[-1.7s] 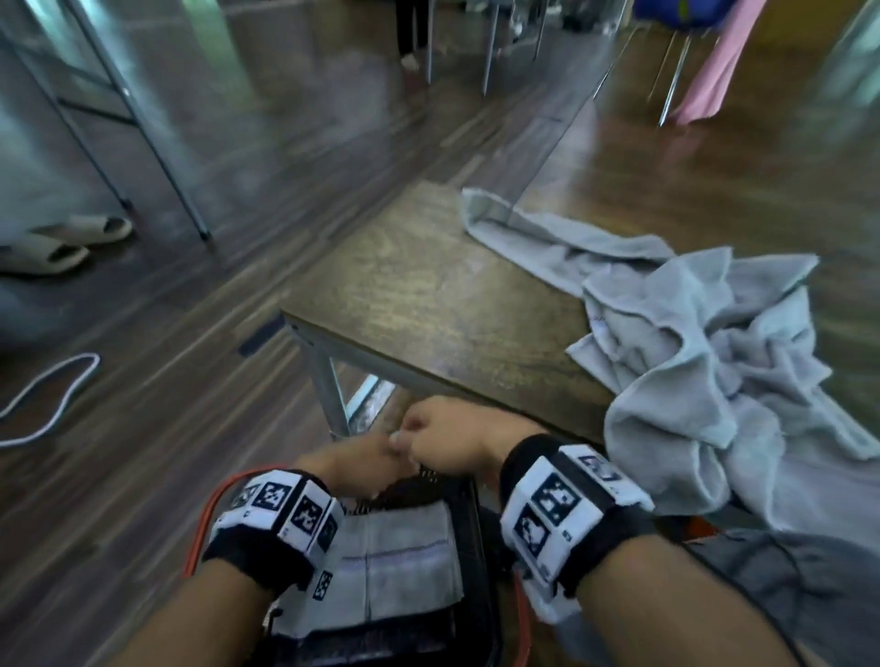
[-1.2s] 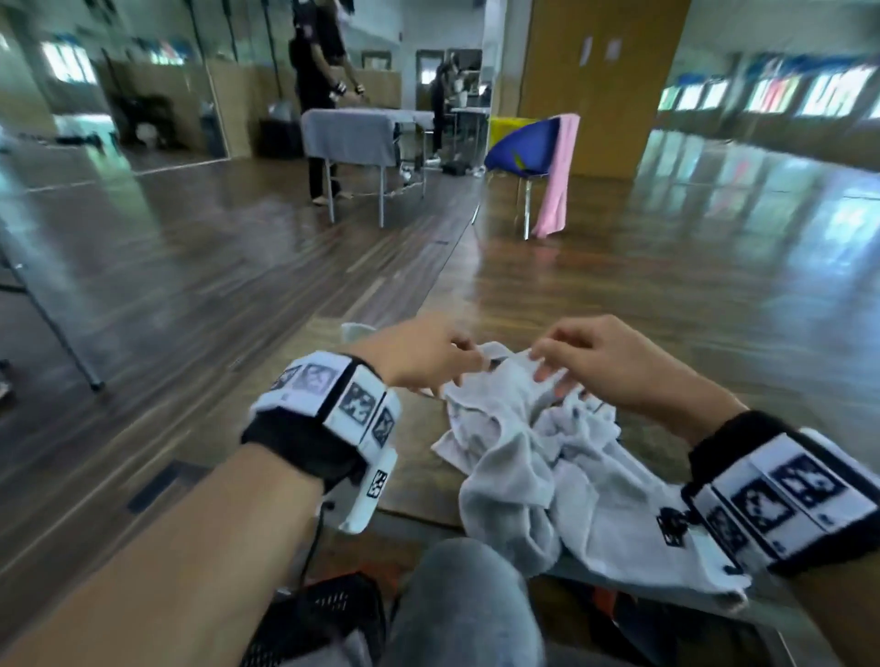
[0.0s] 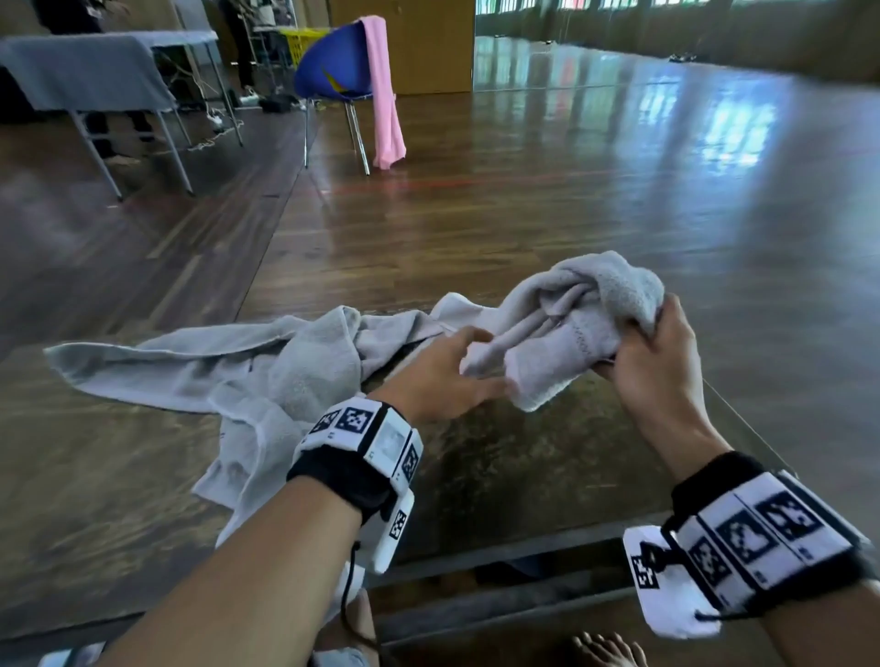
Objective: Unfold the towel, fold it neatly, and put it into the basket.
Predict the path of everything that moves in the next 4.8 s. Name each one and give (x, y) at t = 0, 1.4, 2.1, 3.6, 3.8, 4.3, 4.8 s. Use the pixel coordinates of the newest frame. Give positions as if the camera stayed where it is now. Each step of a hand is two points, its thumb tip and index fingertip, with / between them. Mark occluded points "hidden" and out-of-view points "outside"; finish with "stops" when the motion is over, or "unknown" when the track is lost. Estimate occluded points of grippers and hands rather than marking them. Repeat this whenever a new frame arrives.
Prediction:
grey towel with checkered stripe: (564, 327) (569, 333) (530, 339) (540, 444) (536, 266) (528, 253) (521, 252)
left hand: (514, 379)/(496, 334) (507, 283)/(514, 291) (434, 260)/(450, 275) (527, 368)/(505, 378) (467, 225)/(473, 236) (438, 215)/(451, 206) (433, 218)/(447, 220)
right hand: (612, 322)/(612, 297) (658, 332)/(641, 316) (633, 314)/(645, 347) (544, 372)/(575, 386) (604, 229)/(603, 248) (631, 225)/(613, 219) (632, 226)/(621, 205)

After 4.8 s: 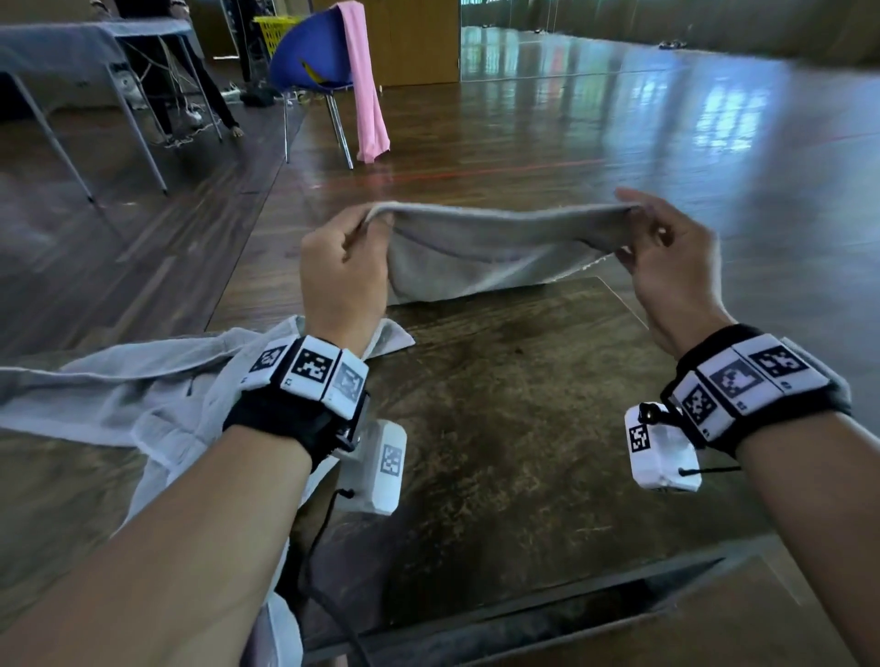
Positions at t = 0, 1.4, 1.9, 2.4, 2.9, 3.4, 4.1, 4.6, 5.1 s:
grey towel with checkered stripe: (495, 250) (558, 372) (554, 404) (539, 469) (525, 509) (510, 455) (519, 505) (518, 504) (521, 489)
left hand: (384, 212)/(402, 214) (419, 363)/(417, 384) (416, 391)/(405, 419) (414, 396)/(405, 416) (415, 452)/(396, 468) (421, 385)/(408, 399) (401, 373)/(378, 400) (423, 373)/(410, 394) (419, 359)/(390, 384)
right hand: (626, 216)/(613, 192) (739, 388)/(735, 402) (701, 412)/(702, 436) (683, 414)/(687, 433) (653, 459)/(679, 485) (597, 385)/(596, 402) (615, 384)/(618, 392) (599, 381)/(605, 394) (608, 351)/(607, 349)

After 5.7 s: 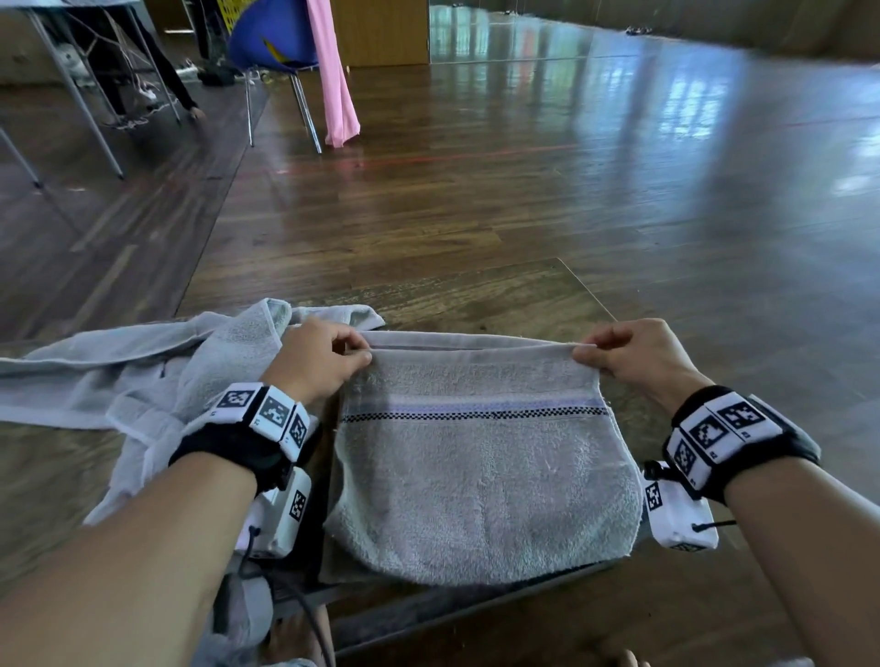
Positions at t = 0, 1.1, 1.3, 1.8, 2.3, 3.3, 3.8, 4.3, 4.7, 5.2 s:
grey towel with checkered stripe: (481, 458) (482, 442) (484, 440) (516, 418) (552, 369) (510, 207) (513, 451) (492, 447) (485, 434) (491, 437)
left hand: (371, 354)/(370, 357) (366, 317)/(359, 315) (355, 326)/(350, 308) (325, 271)/(330, 241) (271, 213)/(282, 179) (283, 6)/(298, 1) (335, 418)/(339, 422) (363, 404)/(353, 410) (370, 389)/(364, 388) (371, 394)/(365, 388)
right hand: (570, 356)/(581, 354) (585, 322)/(591, 316) (605, 310)/(605, 294) (705, 245)/(724, 216) (844, 121)/(848, 81) (744, 49)/(750, 44) (705, 428)/(701, 440) (619, 387)/(617, 388) (582, 369)/(585, 372) (589, 371)/(596, 361)

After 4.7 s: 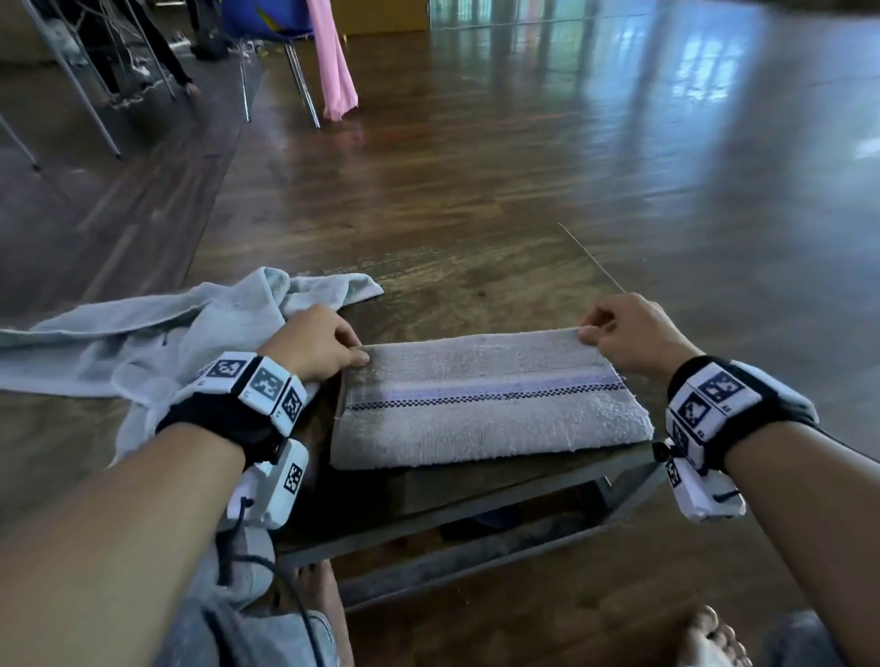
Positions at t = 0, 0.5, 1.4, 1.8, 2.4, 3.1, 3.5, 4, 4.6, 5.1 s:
grey towel with checkered stripe: (484, 399) (489, 401) (493, 343) (494, 344) (489, 343) (494, 403) (502, 405) (496, 406) (496, 404) (500, 412)
left hand: (369, 356)/(362, 355) (369, 360)/(363, 355) (381, 369)/(343, 388) (368, 357)/(335, 370) (435, 403)/(438, 376) (478, 387)/(470, 354) (482, 408)/(468, 355) (457, 468)/(422, 354) (463, 455)/(416, 351) (482, 442)/(408, 368)
right hand: (581, 333)/(584, 336) (587, 334)/(595, 325) (614, 354)/(640, 378) (635, 344)/(661, 369) (553, 383)/(532, 366) (486, 379)/(482, 357) (477, 406)/(486, 352) (511, 425)/(548, 346) (490, 418)/(506, 372) (502, 439)/(499, 395)

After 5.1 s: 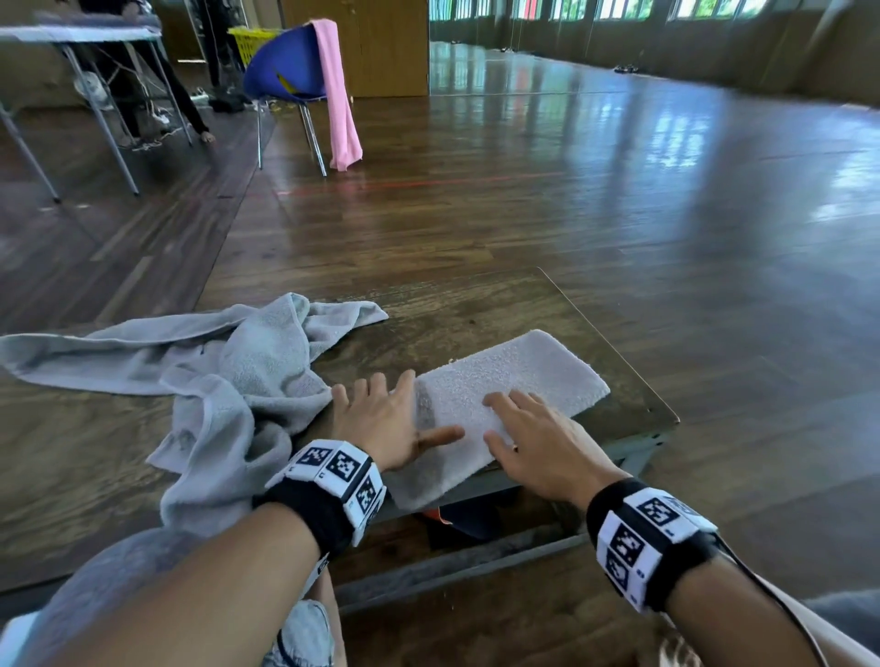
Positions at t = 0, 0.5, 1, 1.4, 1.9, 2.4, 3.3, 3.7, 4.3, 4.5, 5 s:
grey towel with checkered stripe: (484, 408) (494, 418) (501, 386) (503, 410) (501, 399) (500, 400) (461, 395) (462, 396) (467, 391) (466, 394) (457, 397)
left hand: (469, 427)/(409, 375) (457, 438)/(475, 419) (464, 437)/(457, 440) (472, 401)/(445, 410) (455, 374)/(439, 388) (461, 365)/(446, 377) (518, 447)/(502, 415) (524, 392)/(517, 399) (540, 424)/(532, 432) (512, 393)/(506, 398) (480, 414)/(463, 355)
right hand: (486, 428)/(484, 396) (551, 492)/(514, 417) (529, 387)/(556, 427) (535, 405)/(547, 423) (535, 376)/(538, 394) (528, 374)/(540, 355) (520, 415)/(515, 406) (517, 422)/(516, 416) (522, 404)/(529, 419) (515, 403)/(532, 410) (466, 396)/(459, 355)

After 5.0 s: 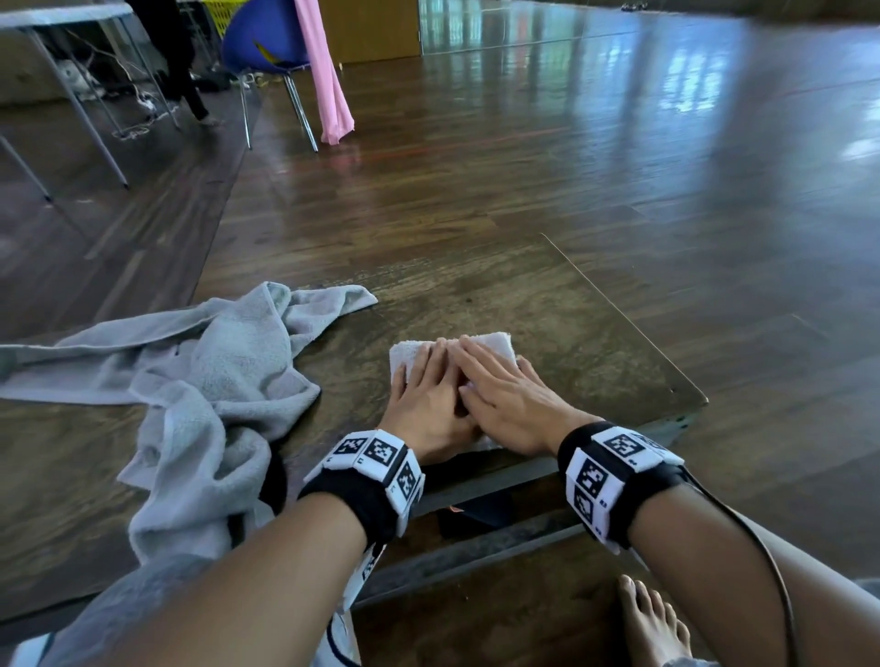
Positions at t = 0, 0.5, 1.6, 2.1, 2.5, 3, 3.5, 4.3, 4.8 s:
grey towel with checkered stripe: (452, 388) (450, 393) (457, 394) (461, 394) (438, 421) outside outside outside outside
left hand: (479, 405)/(458, 340) (487, 418)/(437, 351) (440, 384)/(414, 348) (443, 386)/(385, 376) (443, 383)/(415, 390) outside outside outside outside
right hand: (461, 386)/(453, 341) (475, 379)/(490, 337) (494, 381)/(515, 344) (495, 392)/(526, 358) (513, 376)/(520, 400) (101, 333)/(100, 325) outside outside outside

